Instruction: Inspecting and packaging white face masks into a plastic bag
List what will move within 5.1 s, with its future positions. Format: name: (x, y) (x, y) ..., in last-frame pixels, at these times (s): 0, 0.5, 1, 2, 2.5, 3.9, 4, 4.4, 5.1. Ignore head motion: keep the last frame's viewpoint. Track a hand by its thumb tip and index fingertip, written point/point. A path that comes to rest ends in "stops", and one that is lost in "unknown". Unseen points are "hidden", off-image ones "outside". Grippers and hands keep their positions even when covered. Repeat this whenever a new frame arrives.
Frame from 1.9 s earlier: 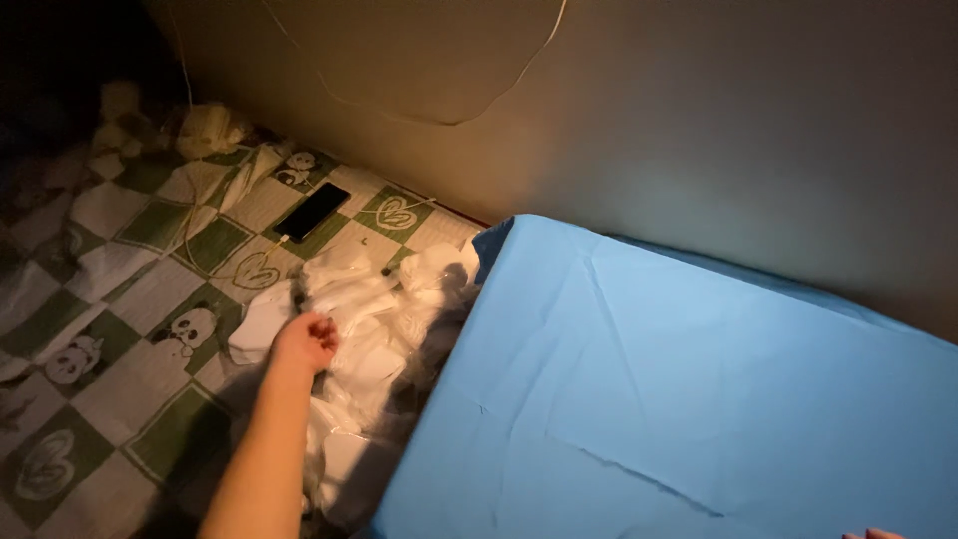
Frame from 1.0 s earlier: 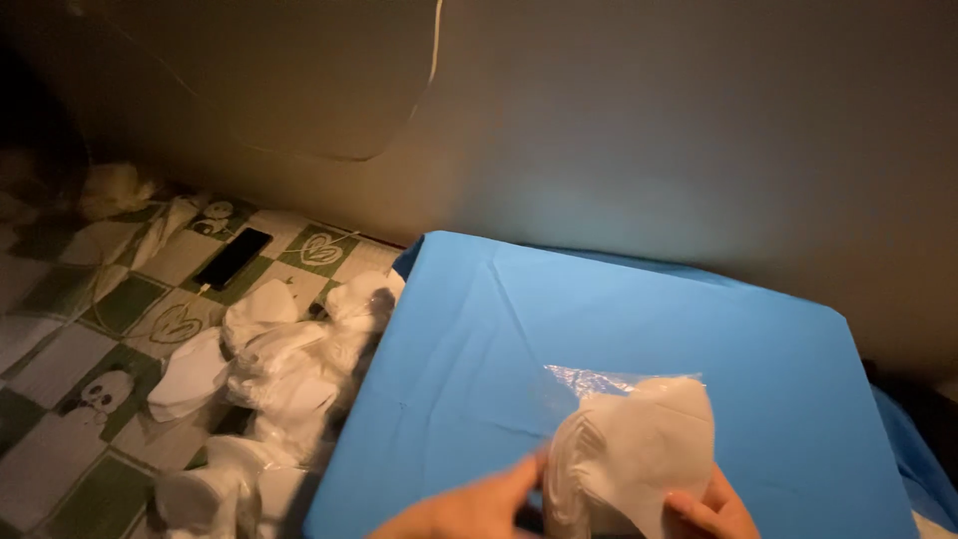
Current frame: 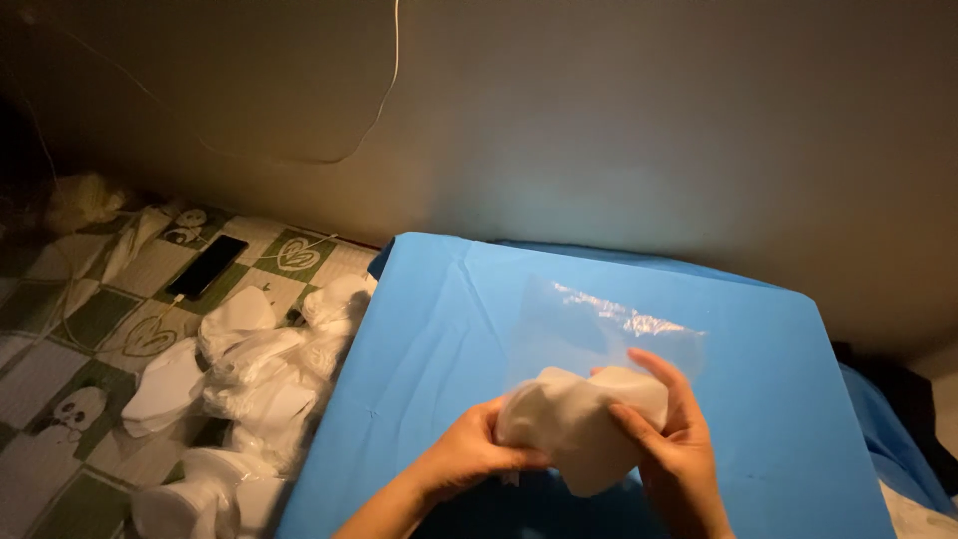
clear plastic bag: (603, 352) (605, 353) (584, 351) (453, 297) stops
stack of white face masks: (584, 427) (584, 433) (572, 433) (760, 381) (771, 340) stops
white face mask: hidden hidden hidden hidden hidden (778, 348) (777, 348) (780, 346) (641, 352)
left hand: (548, 462)/(557, 413) (552, 474)/(554, 388) (540, 410)/(547, 398) (425, 283)/(398, 256) (493, 321)/(482, 280) (532, 356)/(551, 351) (533, 356)/(552, 352) (534, 359)/(554, 355) (556, 376)/(537, 311)
right hand: (616, 406)/(632, 355) (622, 405)/(620, 375) (596, 428)/(622, 354) (800, 418)/(808, 384) (808, 385)/(817, 354) (806, 379)/(830, 365) (806, 378)/(828, 367) (806, 379)/(834, 361) (681, 391)/(663, 378)

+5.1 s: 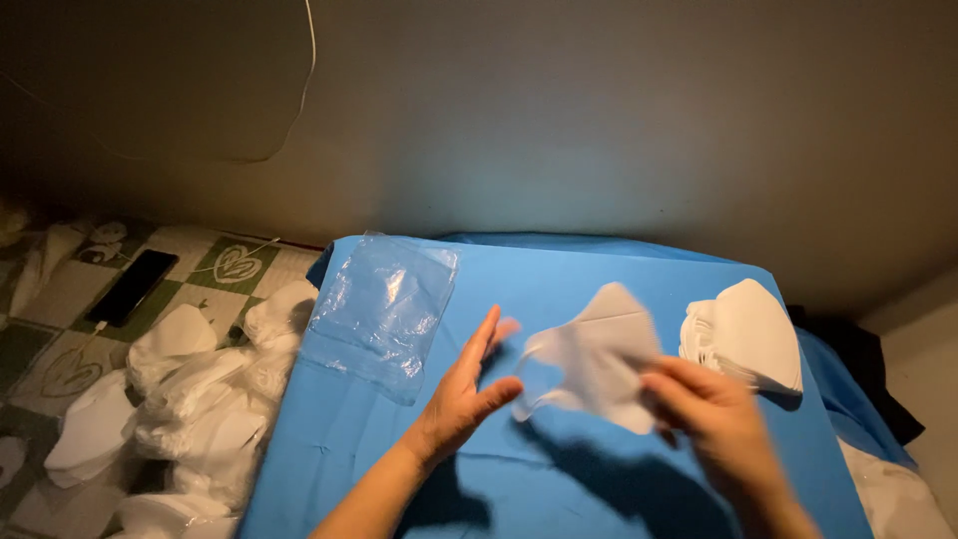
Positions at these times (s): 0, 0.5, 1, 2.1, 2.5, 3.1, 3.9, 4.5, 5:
white face mask: (602, 359) (574, 372) (574, 376) (574, 376) (574, 376) (574, 376) hidden hidden hidden
white face mask: hidden hidden (750, 325) (745, 322) (749, 321) (611, 360) (574, 373) stops
left hand: (517, 383)/(495, 310) (502, 372)/(508, 356) (505, 375)/(507, 355) (496, 371)/(506, 352) (497, 372)/(507, 353) (534, 409)/(506, 317) (501, 377)/(509, 360) stops
right hand: (648, 382)/(629, 368) (609, 391)/(605, 369) (769, 348)/(794, 319) (768, 352)/(783, 338) (775, 346)/(789, 328) (665, 374)/(650, 355) (617, 385)/(606, 361) (755, 351)/(765, 325) (753, 346)/(789, 343)

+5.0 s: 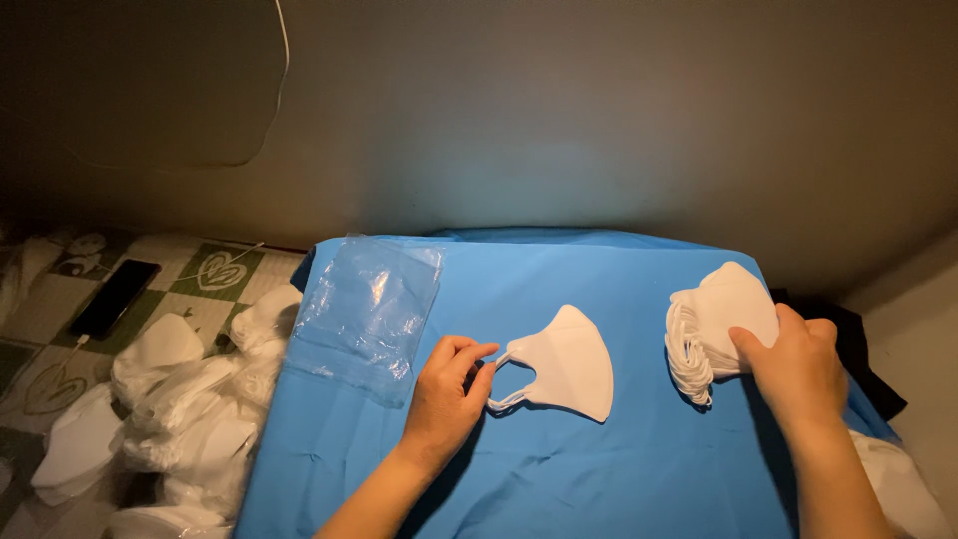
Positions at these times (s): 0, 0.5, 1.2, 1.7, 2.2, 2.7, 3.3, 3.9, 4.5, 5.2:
white face mask: (733, 310) (731, 310) (591, 355) (566, 368) stops
white face mask: hidden hidden hidden hidden hidden hidden hidden (729, 313) (731, 312) (660, 346)
left hand: (489, 366)/(496, 349) (488, 365)/(496, 348) (523, 398)/(501, 319) (491, 367)/(503, 347) (490, 366)/(501, 350) (492, 376)/(499, 348) (496, 371)/(494, 345) (487, 367)/(492, 346) (487, 369)/(494, 347) (506, 380)/(500, 323)
right hand: (738, 331)/(773, 327) (773, 322)/(774, 323) (647, 373)/(643, 326) (615, 386)/(607, 354) (612, 384)/(605, 355) (604, 379)/(598, 353) (692, 350)/(691, 342) (735, 330)/(768, 313) (738, 337)/(781, 305) (730, 377)/(718, 354)

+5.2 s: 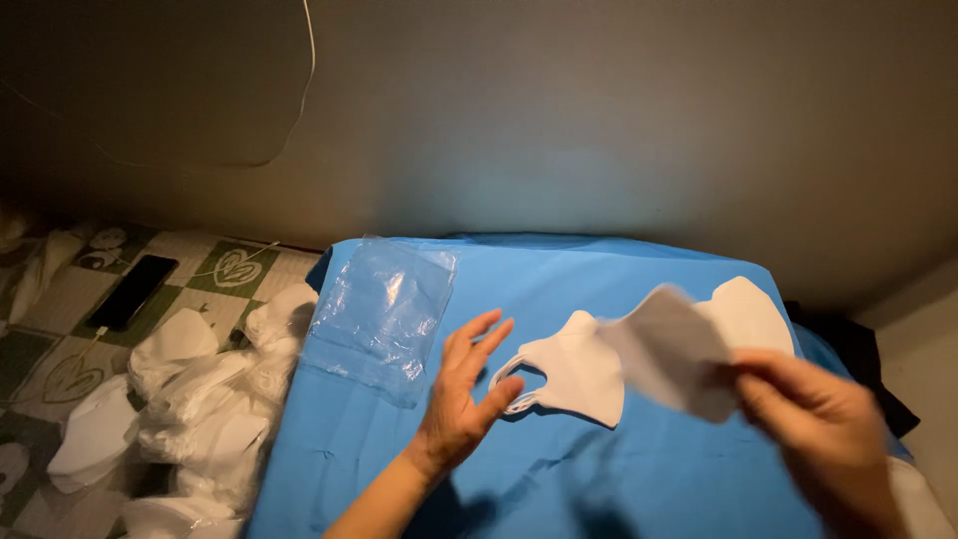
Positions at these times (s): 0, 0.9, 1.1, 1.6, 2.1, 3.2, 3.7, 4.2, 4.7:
white face mask: (671, 352) (579, 367) (579, 367) (574, 366) (573, 369) (577, 370) (577, 370) hidden hidden
white face mask: hidden hidden hidden hidden hidden (745, 321) (742, 317) (589, 371) (577, 369)
left hand: (517, 381)/(512, 324) (502, 369)/(512, 349) (503, 369)/(511, 349) (502, 378)/(510, 352) (496, 377)/(507, 357) (498, 370)/(502, 346) (501, 367)/(504, 344) (515, 378)/(516, 339) (502, 368)/(513, 351)
right hand: (741, 386)/(729, 362) (620, 382)/(620, 349) (621, 382)/(618, 352) (614, 382)/(606, 357) (610, 388)/(606, 365) (748, 346)/(785, 326) (791, 327)/(796, 321) (632, 385)/(642, 341) (618, 384)/(614, 358)

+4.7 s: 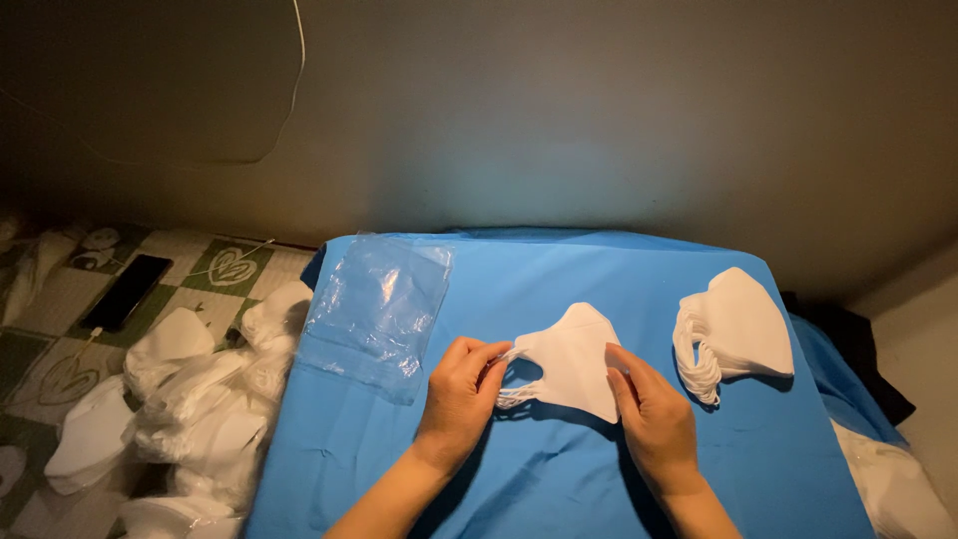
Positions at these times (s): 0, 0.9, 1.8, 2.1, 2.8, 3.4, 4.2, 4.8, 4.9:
white face mask: hidden hidden (741, 315) (738, 313) (747, 310) (596, 373) (577, 367) stops
left hand: (498, 362)/(509, 345) (504, 372)/(504, 347) (504, 366)/(501, 340) (499, 366)/(501, 343) (497, 369)/(502, 346) (539, 412)/(506, 319) (504, 365)/(514, 345) (508, 374)/(506, 342) (501, 373)/(504, 344)
right hand: (614, 376)/(611, 350) (613, 366)/(607, 357) (749, 333)/(790, 304) (741, 335)/(781, 318) (751, 338)/(792, 284) (651, 393)/(632, 364) (622, 383)/(609, 362) (609, 381)/(603, 360) (610, 379)/(603, 360)

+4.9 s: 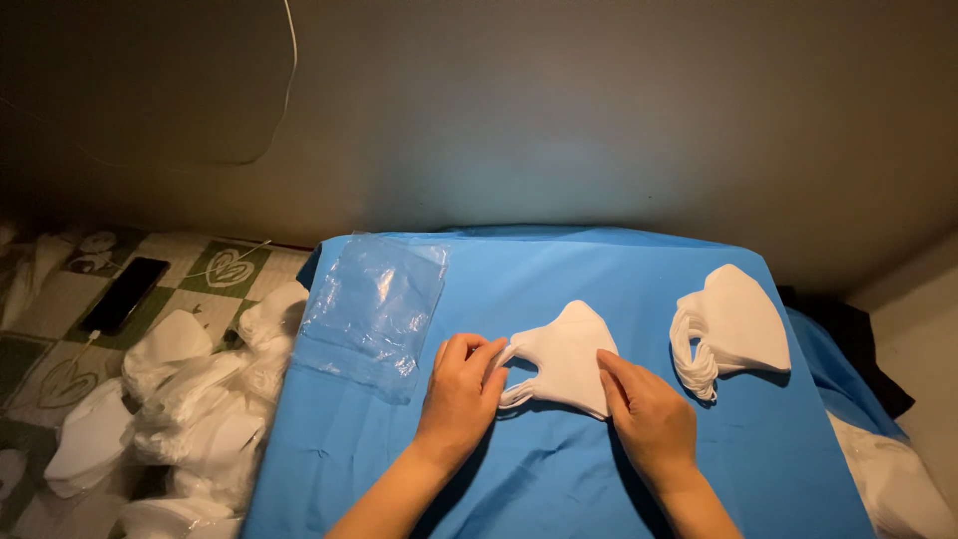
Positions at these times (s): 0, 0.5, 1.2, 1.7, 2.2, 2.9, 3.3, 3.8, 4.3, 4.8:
white face mask: hidden (735, 310) (738, 307) (668, 318) (578, 356) stops
left hand: (499, 370)/(501, 340) (500, 364)/(499, 337) (495, 362)/(497, 337) (508, 370)/(499, 317) (501, 361)/(508, 336) (493, 364)/(504, 345) (504, 361)/(498, 337) stops
right hand: (608, 375)/(601, 356) (749, 335)/(772, 306) (742, 335)/(779, 303) (721, 346)/(720, 301) (622, 371)/(626, 337) (611, 376)/(602, 353) (752, 342)/(761, 313) (750, 337)/(778, 309) (749, 336)/(784, 308) (784, 313)/(780, 305)

